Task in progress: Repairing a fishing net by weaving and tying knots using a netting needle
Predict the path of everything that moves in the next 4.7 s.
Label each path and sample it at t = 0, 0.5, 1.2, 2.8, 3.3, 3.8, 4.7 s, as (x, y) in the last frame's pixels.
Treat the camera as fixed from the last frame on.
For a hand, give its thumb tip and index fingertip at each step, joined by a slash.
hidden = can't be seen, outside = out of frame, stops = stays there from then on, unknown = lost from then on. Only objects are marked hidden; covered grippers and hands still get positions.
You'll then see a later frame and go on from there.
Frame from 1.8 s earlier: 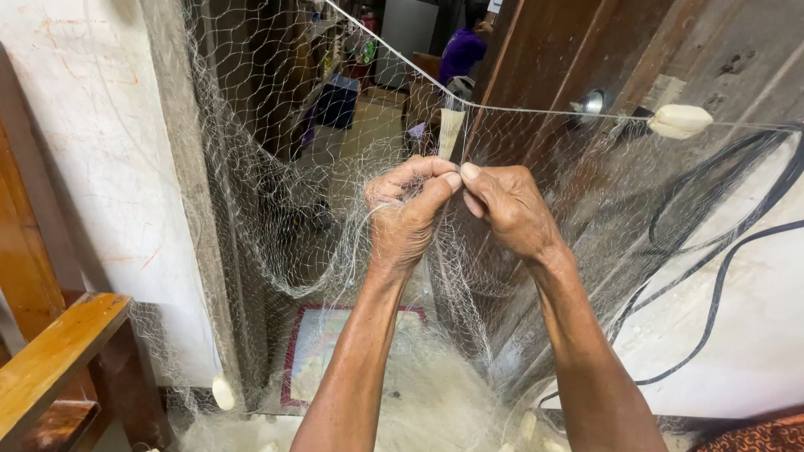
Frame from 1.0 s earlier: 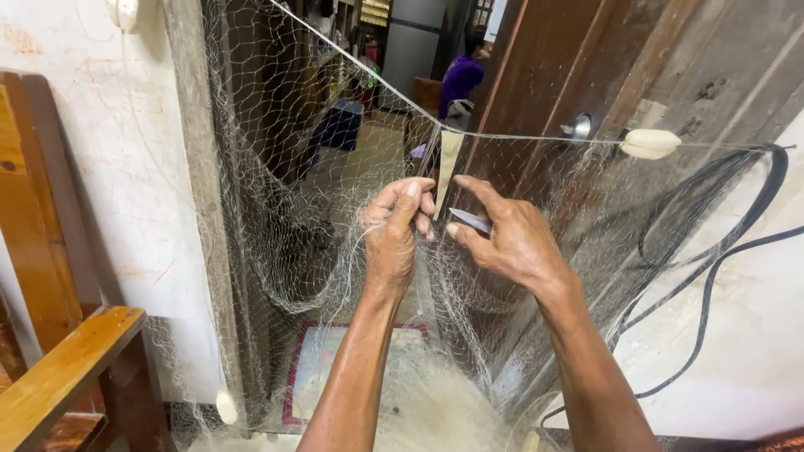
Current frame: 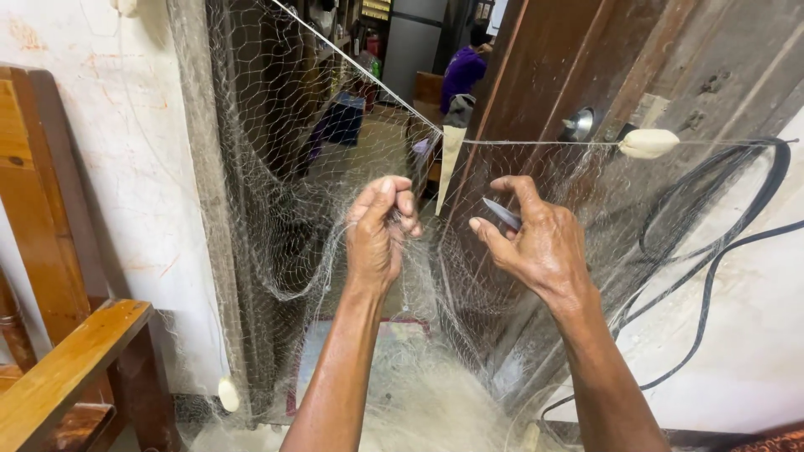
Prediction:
translucent fishing net: (415, 251) (422, 259) (406, 264) (384, 325) (424, 282) (417, 269) (423, 256)
small knife: (504, 215) (512, 229) hidden outside hidden hidden hidden
pink netting needle: hidden hidden outside outside outside outside (458, 208)
left hand: (387, 184)/(405, 182) (394, 199)/(409, 199) (397, 171)/(417, 174) (384, 258)/(404, 262) (415, 215)/(429, 212) (403, 203)/(419, 204) (418, 199)/(424, 194)
right hand: (479, 224)/(496, 186) (482, 240)/(504, 188) outside outside unknown

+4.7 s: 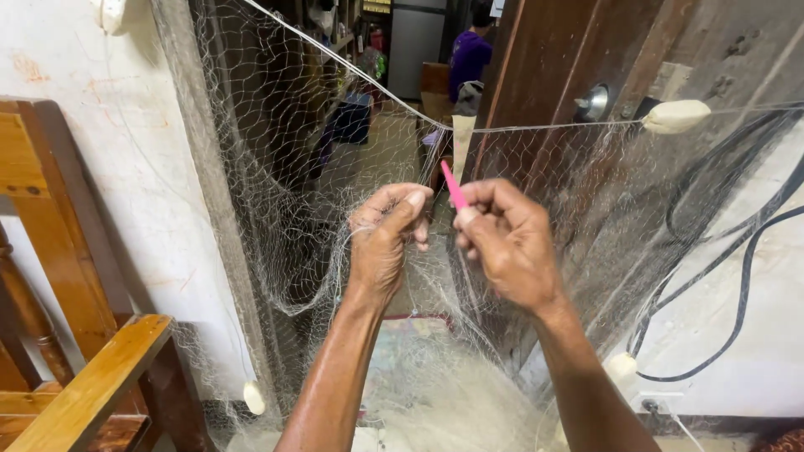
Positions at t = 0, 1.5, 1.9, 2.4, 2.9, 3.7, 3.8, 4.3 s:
pink netting needle: (460, 203) (492, 254) (491, 260) (492, 262) (566, 237) (464, 269) (462, 266) (455, 265)
left hand: (418, 197)/(425, 191) (403, 197)/(413, 191) (401, 196)/(412, 191) (404, 193)/(415, 191) (415, 195)/(419, 188) (404, 188)/(415, 183) (405, 188)/(416, 184) (410, 191)/(419, 186)
right hand: (470, 216)/(454, 202) (489, 253)/(480, 247) (491, 259)/(477, 253) (491, 266)/(478, 258) (574, 230)/(568, 220) (445, 246)/(440, 235) (441, 241)/(438, 231) (440, 239)/(435, 230)

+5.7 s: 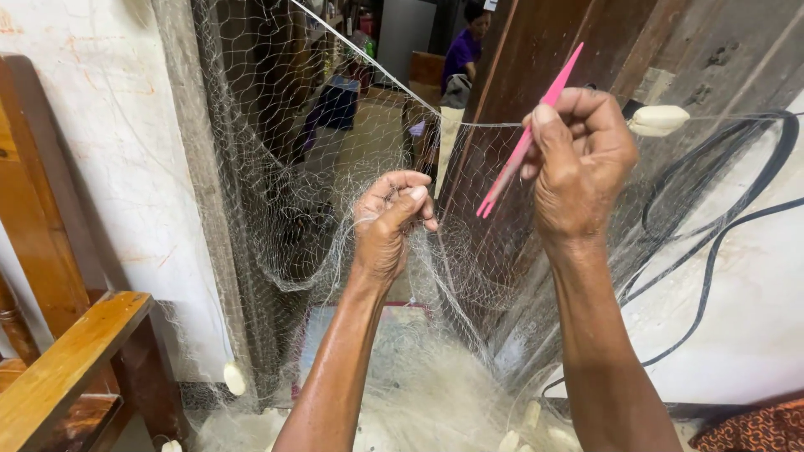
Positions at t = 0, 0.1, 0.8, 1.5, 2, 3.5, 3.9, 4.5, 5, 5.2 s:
pink netting needle: (530, 132) (532, 126) (462, 247) (450, 247) (447, 228) hidden (492, 176) (469, 203) (495, 188) (492, 185)
left hand: (423, 190)/(427, 177) (424, 193)/(426, 180) (407, 177)/(414, 170) (410, 178)/(417, 170) (414, 179)/(421, 172) (413, 186)/(420, 179) (411, 188)/(428, 180) (408, 194)/(430, 175) (420, 192)/(426, 178) (425, 182)/(425, 174)
right hand: (543, 108)/(546, 107) (547, 103)/(555, 104) (447, 220)/(445, 215) (432, 220)/(430, 217) (435, 212)/(434, 207) unknown

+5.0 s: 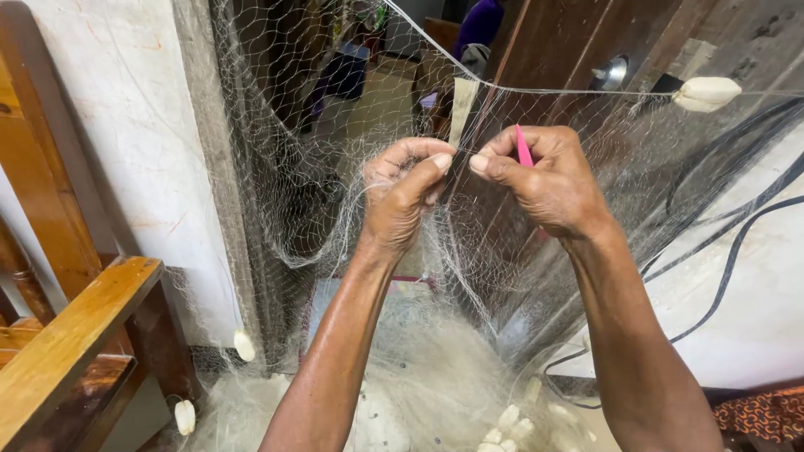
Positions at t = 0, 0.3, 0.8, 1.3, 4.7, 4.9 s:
translucent fishing net: (435, 226) (435, 225) (433, 225) (433, 224) (438, 225) (475, 204)
pink netting needle: (526, 161) (525, 157) (560, 149) (577, 96) (666, 127) (311, 248)
left hand: (445, 163)/(451, 149) (452, 152)/(450, 144) stops
right hand: (471, 162)/(477, 165) (468, 161)/(475, 164) (499, 166)/(528, 175) (525, 29)/(542, 66) (767, 29)/(751, 42) (315, 298)/(300, 241)

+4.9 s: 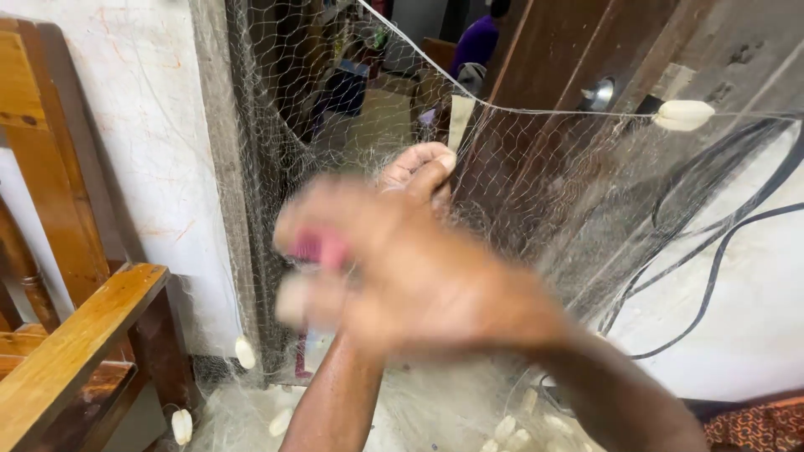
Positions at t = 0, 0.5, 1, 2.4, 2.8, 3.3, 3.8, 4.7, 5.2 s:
translucent fishing net: (471, 213) (446, 232) (447, 235) (453, 253) (441, 253) (357, 223) (448, 227) (434, 228) (431, 229)
pink netting needle: (320, 249) (483, 194) (523, 161) (468, 168) (478, 151) (492, 130) (417, 207) hidden hidden
left hand: (450, 162)/(449, 157) (442, 147)/(440, 150) (441, 150)/(438, 153) (454, 157)/(460, 153) (446, 162)/(452, 160) (452, 178)/(446, 188) (445, 152)/(447, 155) (443, 152)/(445, 148) (439, 151)/(440, 148)
right hand: (325, 293)/(309, 243) (494, 205)/(467, 193) (490, 161)/(470, 156) (447, 173)/(448, 159) (431, 171)/(432, 175) (409, 207)/(397, 206) (328, 306)/(330, 311) unknown

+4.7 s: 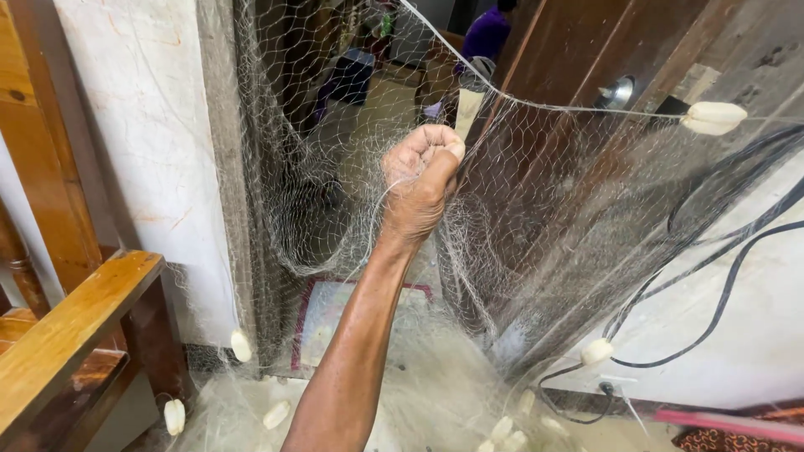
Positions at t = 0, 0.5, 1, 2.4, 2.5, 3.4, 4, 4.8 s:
pink netting needle: hidden hidden hidden (524, 174) (529, 176) (539, 124) (532, 146) (512, 159)
left hand: (462, 148)/(464, 144) (457, 147)/(458, 144) (463, 149)/(464, 146) (463, 151)/(460, 159) (467, 151)/(462, 158) (463, 155)/(461, 161) (467, 157)/(465, 165) (464, 164)/(462, 169)

